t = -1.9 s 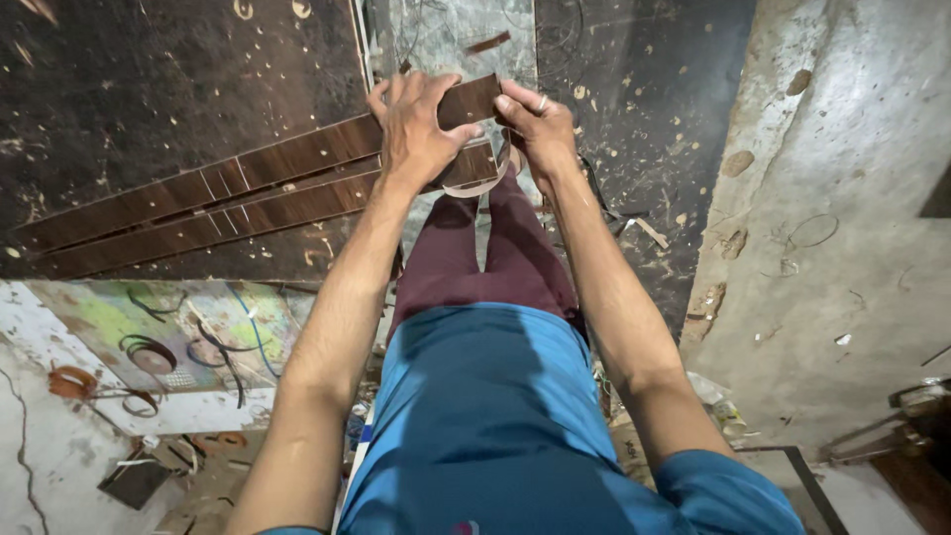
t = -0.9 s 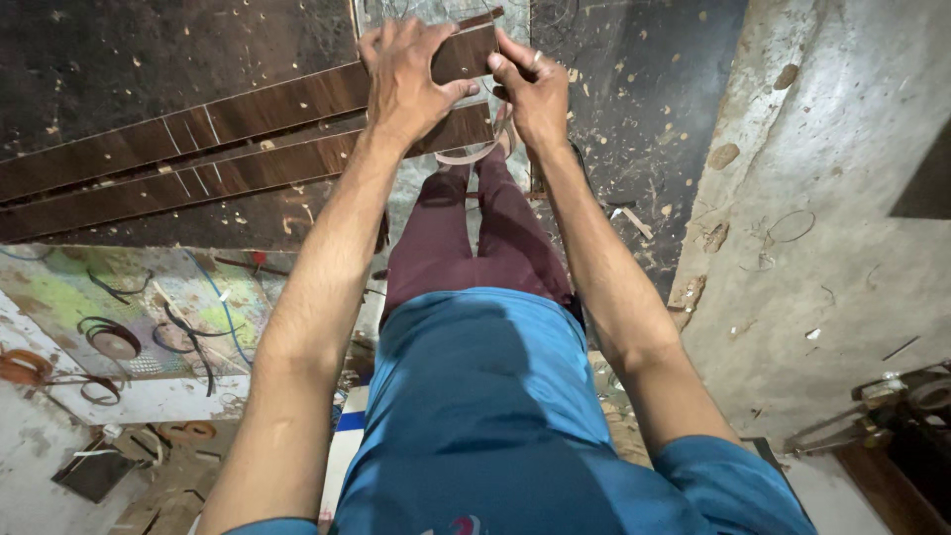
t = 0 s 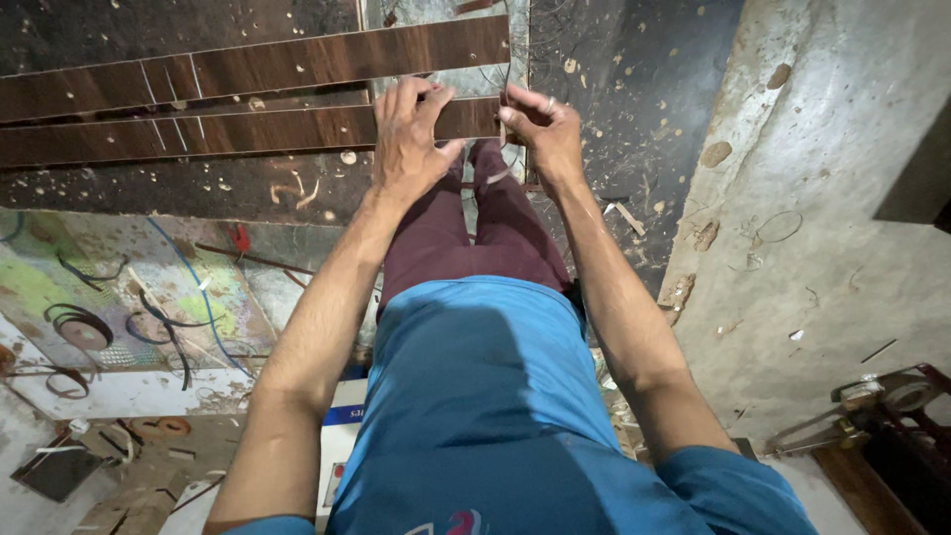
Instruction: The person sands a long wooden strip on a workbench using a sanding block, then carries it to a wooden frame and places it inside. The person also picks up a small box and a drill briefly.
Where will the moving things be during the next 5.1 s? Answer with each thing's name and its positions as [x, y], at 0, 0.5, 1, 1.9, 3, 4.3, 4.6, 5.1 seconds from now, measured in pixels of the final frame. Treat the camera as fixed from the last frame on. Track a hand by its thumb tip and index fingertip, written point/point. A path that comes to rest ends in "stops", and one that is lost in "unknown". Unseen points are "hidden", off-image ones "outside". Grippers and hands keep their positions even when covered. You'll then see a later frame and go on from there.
dark brown wooden strip: [238, 70] [238, 70] [238, 70] [241, 107] [267, 100] stops
dark brown wooden strip: [241, 132] [240, 127] [224, 132] [236, 161] [230, 172] [207, 155] [192, 124] [193, 6]
curled edge banding strip: [502, 134] [499, 142] [481, 159] [500, 204] [483, 232] [480, 227] [466, 204] hidden
left hand: [461, 144]/[449, 91] [459, 142]/[453, 91] [450, 159]/[444, 109] [471, 107]/[433, 136] [424, 236]/[421, 195] [420, 209]/[421, 194] [408, 206]/[422, 167] [374, 193]/[368, 155]
right hand: [505, 115]/[510, 89] [492, 116]/[505, 85] [475, 138]/[488, 121] [556, 84]/[495, 70] [527, 203]/[493, 176] [515, 177]/[485, 157] [496, 173]/[499, 153] [522, 312]/[525, 306]

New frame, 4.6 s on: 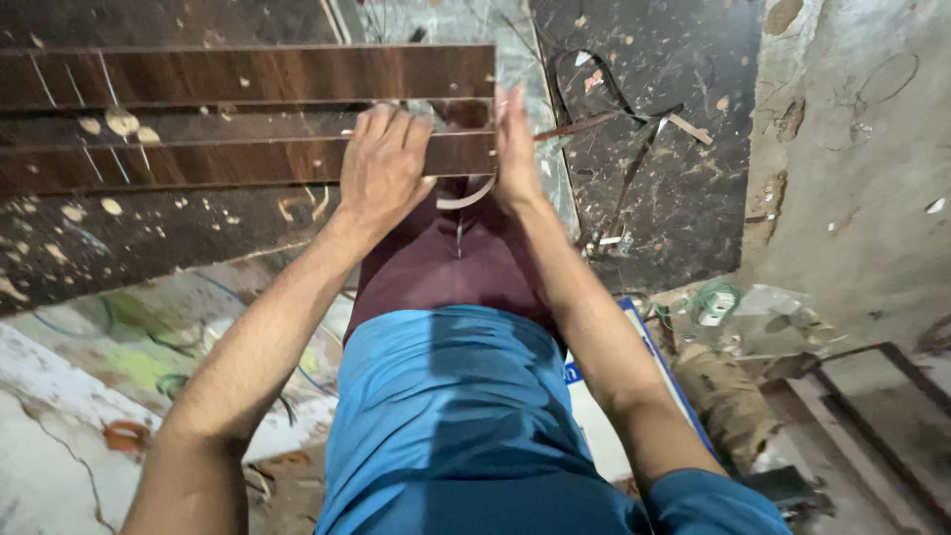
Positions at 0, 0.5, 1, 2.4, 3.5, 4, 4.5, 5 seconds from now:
dark brown wooden strip: [171, 76] [171, 76] hidden hidden [150, 180] [82, 95] [70, 200] [92, 208]
dark brown wooden strip: [193, 163] [151, 38] [151, 38] [151, 38] [151, 38] [151, 38] [145, 198] [188, 230]
flat metal blade with red end: hidden hidden hidden outside [609, 503] [544, 246] [460, 247] [398, 231]
curled edge banding strip: [496, 152] hidden hidden hidden hidden [541, 50] [448, 150] [396, 148]
left hand: [430, 173]/[429, 119] [389, 172]/[366, 127] [505, 308]/[519, 291] [537, 516]/outside [364, 53]/[364, 31] [244, 69]/[198, 4] [201, 172]/[152, 140] [166, 207]/[118, 174]
right hand: [521, 97]/[518, 79] [596, 260]/[597, 252] [527, 459]/[526, 459] outside [610, 475]/[616, 472] [517, 272]/[534, 251] [446, 276]/[453, 251] [386, 259]/[412, 215]

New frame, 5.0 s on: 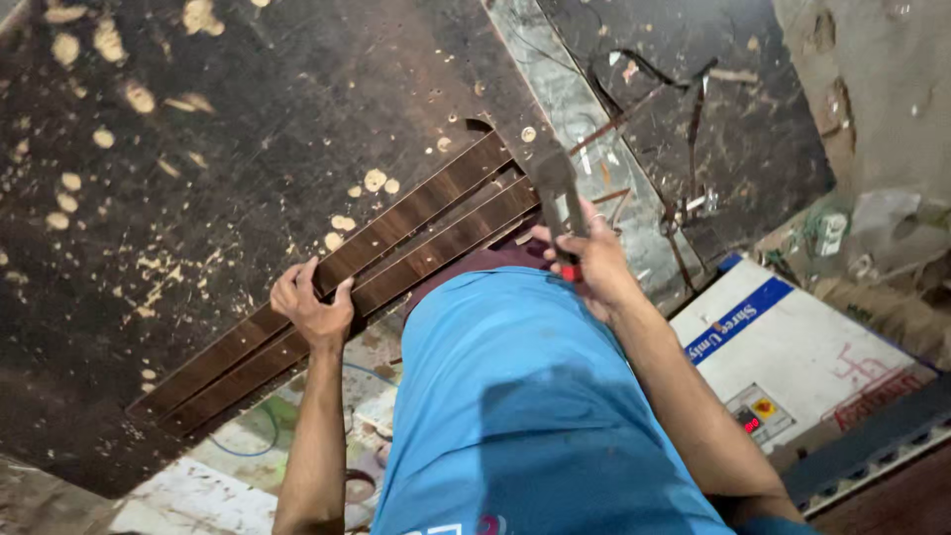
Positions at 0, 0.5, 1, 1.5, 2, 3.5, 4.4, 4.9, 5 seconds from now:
dark brown wooden strip: [319, 279] [333, 293] [334, 299] [332, 302] [319, 264] [292, 240] stops
dark brown wooden strip: [357, 302] [365, 310] [368, 310] [365, 311] [366, 304] [410, 288] stops
flat metal blade with red end: [562, 213] [540, 224] [537, 220] [534, 218] [565, 214] [530, 272] stops
curled edge banding strip: [516, 160] [512, 178] [516, 180] [515, 177] [501, 147] [482, 147] stops
left hand: [347, 279]/[313, 260] [351, 294]/[319, 272] [352, 296]/[321, 278] [351, 294]/[319, 278] [338, 264]/[300, 248] [512, 222]/[522, 212] [504, 226]/[519, 214] stops
right hand: [564, 237]/[568, 195] [546, 239]/[557, 199] [539, 229]/[554, 198] [543, 216]/[544, 190] [577, 229]/[578, 193] [550, 270]/[522, 271] [544, 272]/[514, 277] [547, 265]/[520, 267] [548, 260]/[523, 264]

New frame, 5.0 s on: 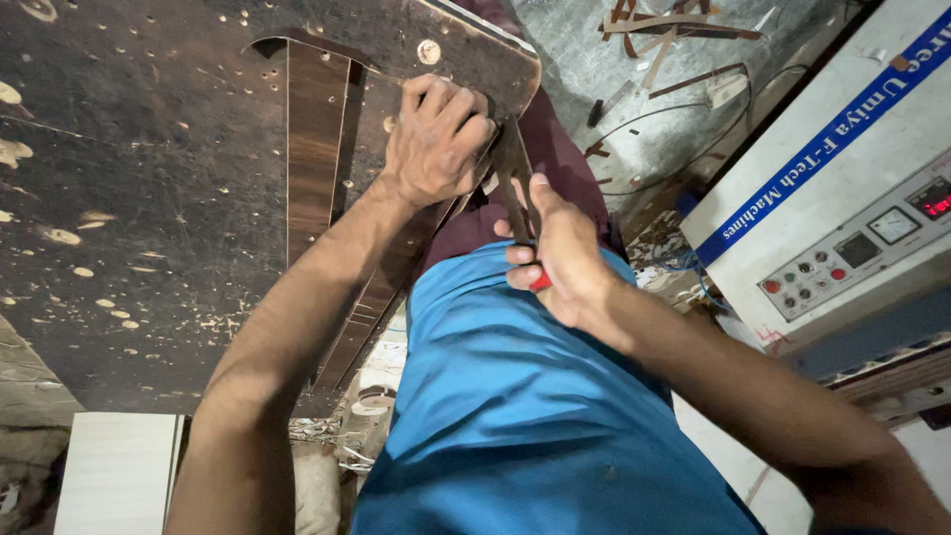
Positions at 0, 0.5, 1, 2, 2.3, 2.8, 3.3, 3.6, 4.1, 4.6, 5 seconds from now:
dark brown wooden strip: [386, 282] [396, 269] [376, 280] [375, 292] [381, 298] [381, 294] [377, 294] [376, 304] [375, 299] stops
flat metal blade with red end: [520, 201] [556, 175] [616, 108] [582, 139] [565, 128] [560, 111] [559, 139] [540, 162] [541, 165] [546, 159] [548, 143]
left hand: [477, 150]/[480, 134] [477, 140]/[479, 125] [495, 122]/[428, 89] [525, 127]/[447, 97] [536, 142]/[462, 104] [515, 103]/[458, 94] [506, 110]/[459, 92] [487, 141]/[460, 104] [479, 123]/[466, 113] [469, 122]/[459, 123] [470, 121]/[461, 123]
right hand: [541, 175]/[513, 191] [531, 135]/[521, 162] [594, 119]/[633, 22] [544, 122]/[586, 51] [537, 110]/[563, 52] [535, 90]/[555, 50] [550, 92]/[561, 51] [526, 131]/[530, 90] [521, 133]/[518, 99] [527, 119]/[524, 85] [530, 118]/[528, 85]

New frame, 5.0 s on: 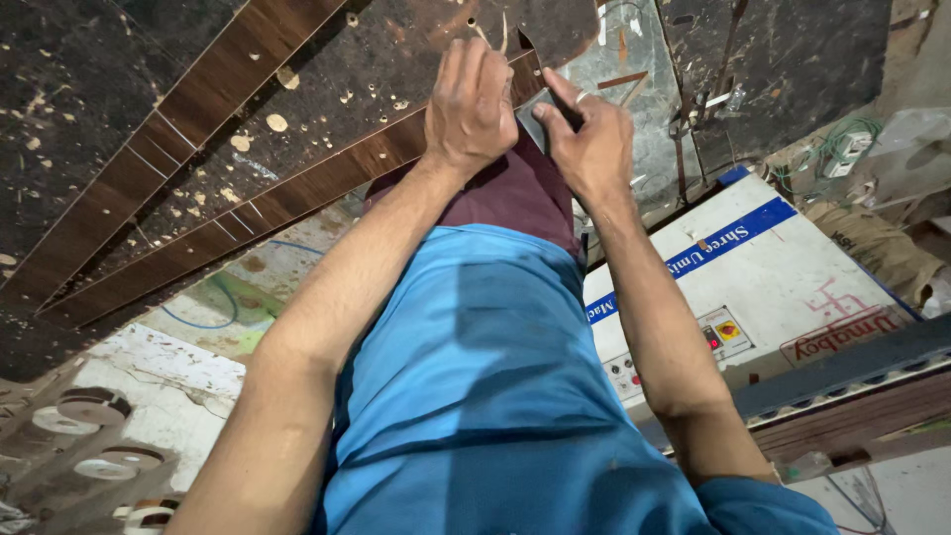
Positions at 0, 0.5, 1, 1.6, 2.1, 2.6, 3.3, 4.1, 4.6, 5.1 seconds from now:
flat metal blade with red end: [544, 141] [555, 127] [544, 113] [543, 131] [541, 150] [538, 153] [533, 146] [537, 136] [542, 135] [622, 105]
left hand: [502, 76]/[499, 69] [499, 72]/[494, 61] [492, 61]/[486, 36] [528, 67]/[516, 39] [517, 57]/[512, 48] [519, 55]/[514, 46] [514, 57]/[513, 49] [494, 56]/[491, 33] [488, 49]/[486, 29] [540, 41]/[499, 51]
right hand: [543, 110]/[553, 83] [543, 93]/[550, 55] [541, 74]/[543, 37] [548, 92]/[559, 83] [547, 94]/[554, 64] [546, 93]/[555, 61] [539, 75]/[549, 43] [540, 78]/[548, 42] [542, 57]/[548, 23] [647, 33]/[660, 4]

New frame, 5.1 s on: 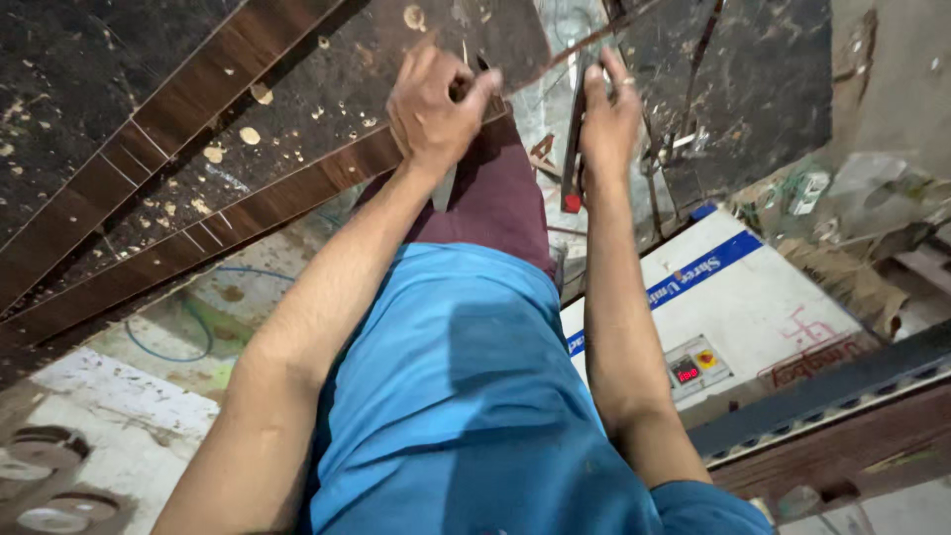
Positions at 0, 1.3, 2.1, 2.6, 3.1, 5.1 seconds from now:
dark brown wooden strip: [270, 207] [159, 284] [398, 160] [305, 190] [303, 193] hidden
flat metal blade with red end: [576, 137] [510, 210] [474, 193] [460, 216] [453, 196] [507, 190]
left hand: [496, 76]/[459, 84] [475, 84]/[485, 42] [499, 67]/[509, 47] [492, 101]/[518, 82] [498, 89]/[508, 63] unknown
right hand: [594, 73]/[606, 49] [544, 164]/[503, 160] [515, 151]/[467, 155] [501, 175]/[450, 173] [499, 155]/[449, 158] [502, 136]/[508, 108]

